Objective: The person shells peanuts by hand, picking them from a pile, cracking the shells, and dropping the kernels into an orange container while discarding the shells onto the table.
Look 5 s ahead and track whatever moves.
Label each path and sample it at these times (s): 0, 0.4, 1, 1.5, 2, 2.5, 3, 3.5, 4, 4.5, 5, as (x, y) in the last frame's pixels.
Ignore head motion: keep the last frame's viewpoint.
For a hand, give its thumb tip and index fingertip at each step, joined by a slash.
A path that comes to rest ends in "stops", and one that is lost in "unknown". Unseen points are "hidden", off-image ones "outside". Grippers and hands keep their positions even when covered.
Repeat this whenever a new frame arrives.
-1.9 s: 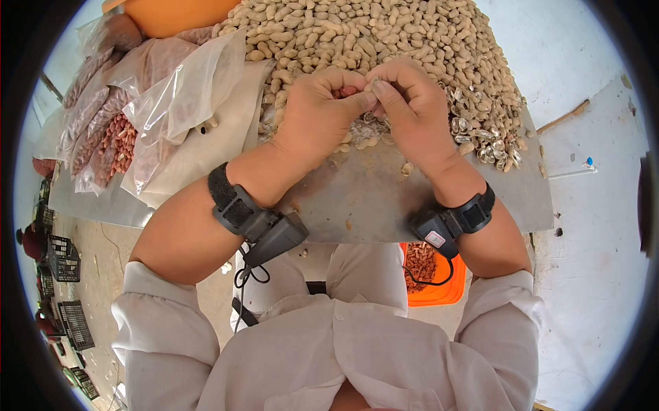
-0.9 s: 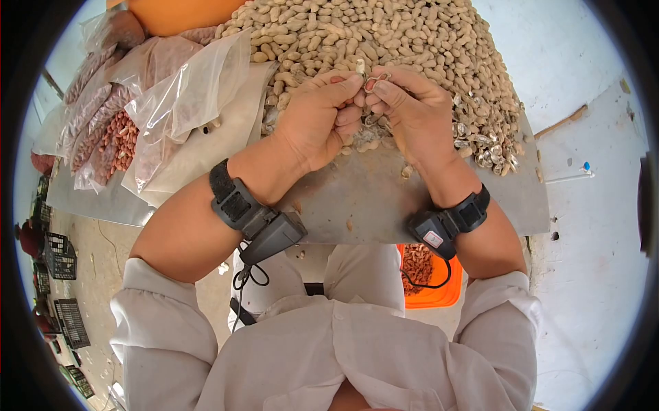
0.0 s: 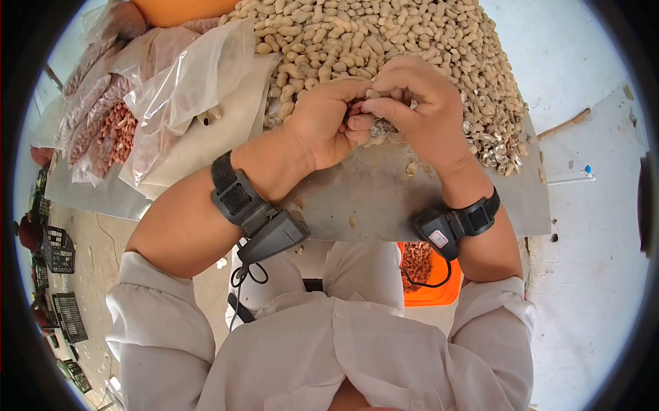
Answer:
peanut pod: (371, 94) (380, 83) (489, 77) hidden hidden hidden hidden hidden hidden hidden hidden
peanut pod: hidden hidden hidden hidden (411, 79) (387, 79) (378, 87) (386, 79) hidden hidden hidden
peanut pod: hidden hidden hidden hidden hidden hidden hidden hidden hidden (350, 134) (381, 78)
handful of red peanut kernels: (353, 107) (356, 105) (341, 91) (340, 89) (348, 98) (349, 93) (351, 88) (347, 81) (330, 70) (337, 76) (345, 81)
left hand: (367, 84)/(374, 94) (368, 79)/(372, 90) (350, 65)/(369, 74) (345, 62)/(370, 74) (366, 75)/(377, 79) (379, 83)/(387, 80) (374, 91)/(378, 85) (376, 82)/(381, 73) (360, 64)/(371, 58) (351, 56)/(364, 56) (362, 66)/(372, 61)
right hand: (378, 103)/(381, 91) (391, 82)/(382, 72) (476, 71)/(480, 64) (408, 127)/(409, 120) (408, 88)/(402, 75) (402, 89)/(400, 81) (388, 96)/(388, 93) (403, 72)/(392, 72) (475, 75)/(469, 73) (361, 136)/(354, 128) (391, 84)/(384, 73)

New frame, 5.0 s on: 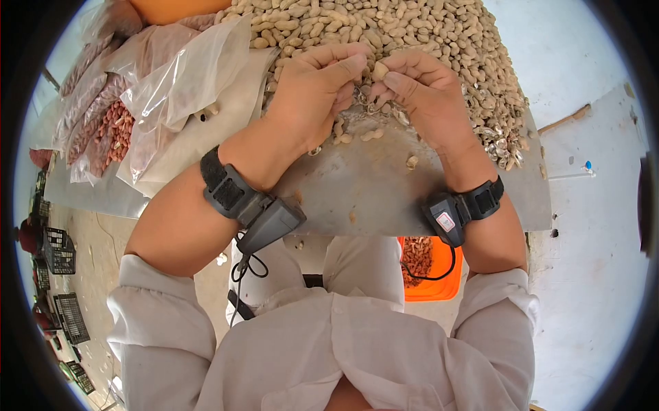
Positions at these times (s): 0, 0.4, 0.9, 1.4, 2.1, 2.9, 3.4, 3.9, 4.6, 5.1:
peanut pod: (380, 71) (387, 74) (382, 87) (391, 77) (382, 82) hidden hidden hidden hidden hidden
peanut pod: hidden hidden hidden hidden hidden hidden (379, 94) (382, 71) (380, 69) (374, 70)
handful of red peanut kernels: (343, 74) (349, 79) (352, 87) (351, 90) (349, 95) (332, 79) (335, 76) (337, 74) (342, 76) (344, 85)
left hand: (361, 58)/(370, 54) (384, 80)/(392, 72) (390, 89)/(393, 93) (376, 67)/(384, 81) (364, 67)/(366, 83) (345, 51)/(366, 51) (361, 63)/(371, 59) (377, 71)/(378, 67) (373, 75)/(376, 76) (365, 60)/(377, 65)
right hand: (390, 77)/(383, 66) (408, 69)/(386, 49) (376, 95)/(362, 76) (382, 87)/(379, 68) (382, 95)/(377, 72) (452, 81)/(448, 79) (385, 99)/(380, 95) (395, 73)/(385, 70) (382, 83)/(379, 84) (387, 74)/(381, 66)

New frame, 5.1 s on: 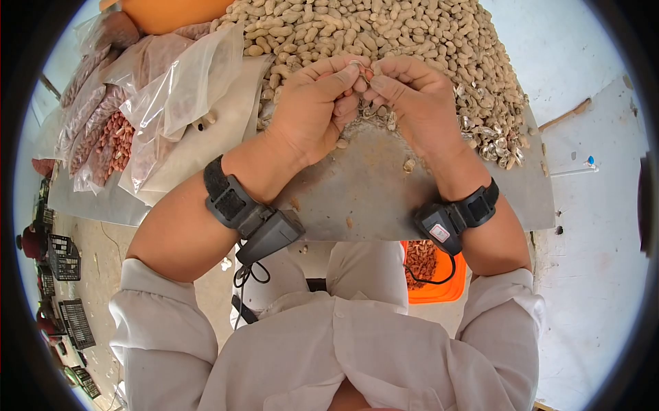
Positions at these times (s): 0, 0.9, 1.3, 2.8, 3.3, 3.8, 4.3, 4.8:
peanut pod: (366, 74) (354, 95) (363, 82) hidden hidden hidden hidden hidden
handful of red peanut kernels: (335, 90) (339, 104) (353, 109) hidden hidden hidden hidden hidden
clear plastic bag: (185, 91) (185, 91) (185, 91) (190, 91) (161, 98) (184, 98) (182, 92) (182, 92)
left hand: (355, 65)/(367, 69) (350, 70)/(358, 85) (353, 72)/(364, 96) (308, 41)/(284, 54) (177, 50)/(171, 53) (248, 29)/(257, 22) (322, 105)/(345, 99) (314, 107)/(331, 102)
right hand: (378, 78)/(372, 69) (375, 92)/(370, 82) (372, 93)/(366, 78) (430, 62)/(426, 51) (421, 62)/(423, 47) (418, 70)/(414, 58) (465, 59)/(464, 52) (405, 96)/(394, 87)

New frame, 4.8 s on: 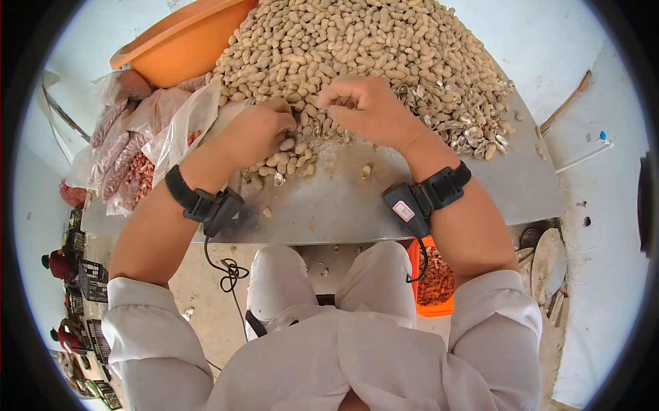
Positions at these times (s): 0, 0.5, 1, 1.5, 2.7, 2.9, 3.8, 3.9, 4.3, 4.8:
long peanut pod: hidden (303, 108) (303, 100) hidden (307, 102) (297, 137) (301, 207) stops
peanut pod: hidden hidden hidden hidden hidden hidden (314, 130) (347, 162) (353, 182) (353, 182)
peanut pod: hidden hidden hidden hidden hidden hidden hidden hidden (295, 145) (306, 97)
left hand: (277, 136)/(289, 130) (298, 112)/(305, 101) (299, 107)/(304, 102) (297, 108)/(305, 114) (283, 100)/(297, 100) (288, 104)/(298, 106) (262, 91)/(279, 105) (254, 89)/(273, 100) (266, 93)/(288, 100) (294, 106)/(300, 100)
right hand: (335, 110)/(326, 106) (318, 109)/(314, 99) (309, 111)/(310, 102) (300, 118)/(288, 102) (304, 114)/(295, 88) (303, 117)/(286, 100) (308, 128)/(309, 123) (314, 135)/(313, 132) (303, 149)/(298, 141) (313, 104)/(311, 95)

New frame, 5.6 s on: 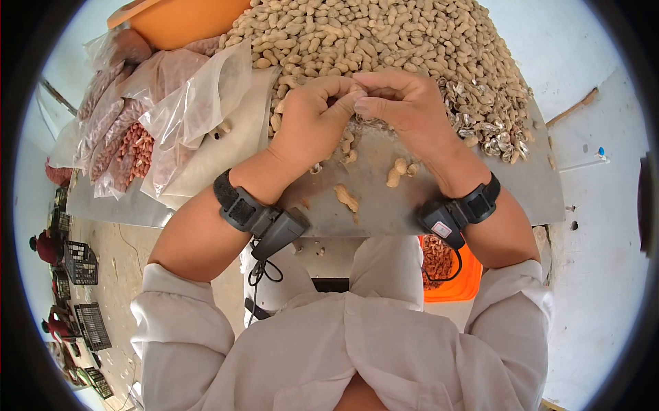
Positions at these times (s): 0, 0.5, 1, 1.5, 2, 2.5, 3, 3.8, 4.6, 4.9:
peanut pod: (358, 91) (358, 93) (368, 89) (362, 82) (356, 100) (384, 125) hidden hidden hidden hidden
peanut pod: hidden hidden hidden hidden hidden hidden (340, 138) (364, 85) stops
small handful of red peanut kernels: hidden hidden hidden hidden (339, 108) hidden hidden (323, 92) (328, 97) (331, 97)
left hand: (357, 97)/(361, 97) (359, 97)/(365, 104) (358, 84)/(375, 92) (343, 76)/(360, 84) (345, 84)/(355, 94) (312, 67)/(328, 58) (326, 72)/(342, 65) (357, 87)/(360, 85) (359, 91)/(359, 92) (362, 96)/(360, 93)
right hand: (361, 103)/(356, 84) (362, 101)/(355, 86) (364, 105)/(360, 85) (373, 92)/(366, 76) (365, 100)/(356, 85) (383, 131)/(371, 129) (357, 134)/(344, 128) (376, 89)/(373, 79) (371, 92)/(365, 86) (374, 94)/(371, 88)

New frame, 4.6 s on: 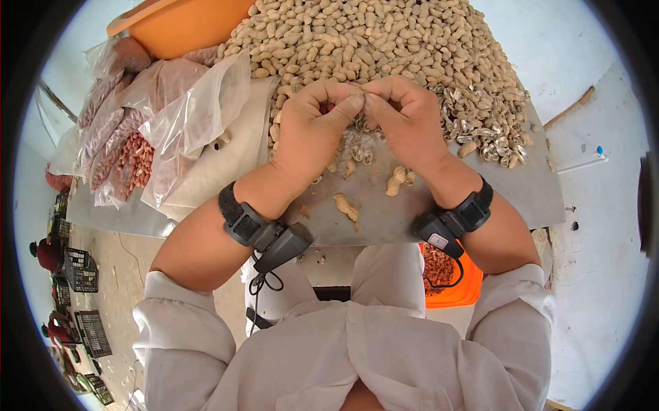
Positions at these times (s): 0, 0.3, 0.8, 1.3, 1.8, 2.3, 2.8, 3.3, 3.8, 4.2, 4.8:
peanut pod: (364, 94) (364, 96) (359, 90) (345, 100) (350, 99) (343, 112) (346, 114) (362, 96) hidden hidden hidden
left hand: (357, 100)/(357, 101) (360, 106)/(358, 102) (350, 90)/(358, 87) (336, 87)/(342, 99) (336, 89)/(346, 96) (339, 93)/(350, 95) (339, 89)/(351, 97) (349, 96)/(359, 97) (310, 74)/(328, 67) (312, 72)/(330, 73) (358, 99)/(364, 94)
right hand: (369, 101)/(363, 96) (372, 104)/(369, 97) (373, 87)/(360, 87) (361, 104)/(354, 90) (366, 97)/(363, 89) (356, 108)/(353, 100) (360, 107)/(355, 101) (372, 91)/(366, 87) (364, 144)/(359, 141) (353, 162)/(345, 157) (376, 89)/(360, 81)

